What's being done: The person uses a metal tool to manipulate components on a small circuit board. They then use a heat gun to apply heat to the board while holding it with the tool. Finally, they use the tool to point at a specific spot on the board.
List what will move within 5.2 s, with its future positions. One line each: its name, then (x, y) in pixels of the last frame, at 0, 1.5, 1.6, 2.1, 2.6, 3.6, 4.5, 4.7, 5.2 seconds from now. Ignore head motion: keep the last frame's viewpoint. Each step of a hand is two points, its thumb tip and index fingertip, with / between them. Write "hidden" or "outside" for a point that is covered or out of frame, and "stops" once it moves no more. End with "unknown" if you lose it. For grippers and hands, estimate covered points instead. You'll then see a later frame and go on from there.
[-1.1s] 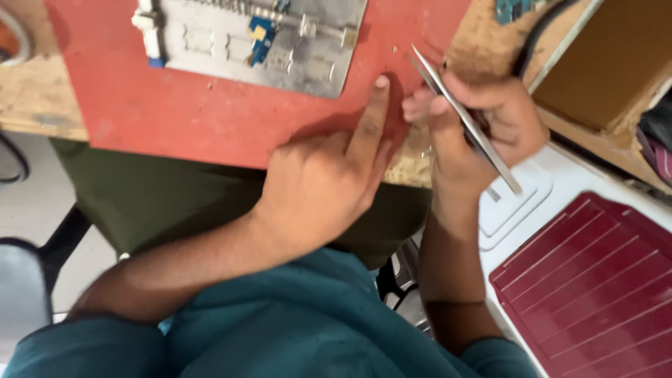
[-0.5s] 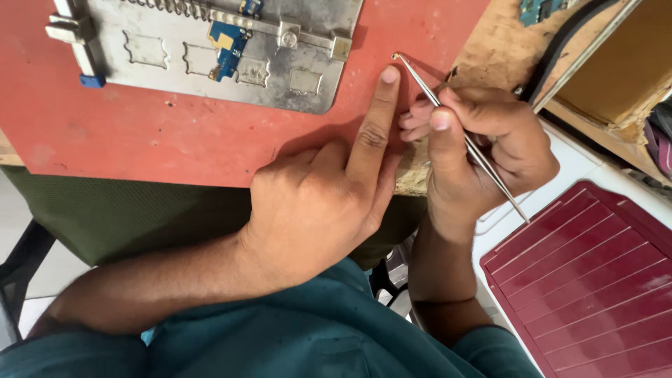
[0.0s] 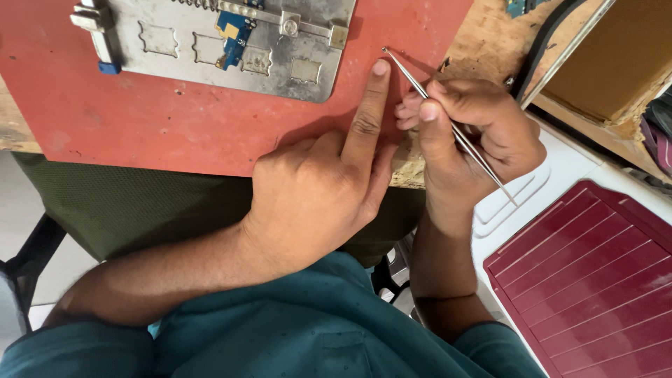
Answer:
left hand: (391, 144)/(379, 65) (387, 150)/(366, 60) (387, 149)/(366, 59) (387, 148)/(365, 58) (386, 146)/(365, 58) (388, 151)/(367, 59) (385, 147)/(364, 59) stops
right hand: (427, 93)/(437, 94) (417, 96)/(429, 97) (418, 94)/(430, 95) (418, 96)/(430, 98) (415, 95)/(428, 97) (413, 100)/(423, 105) (416, 96)/(428, 100) stops

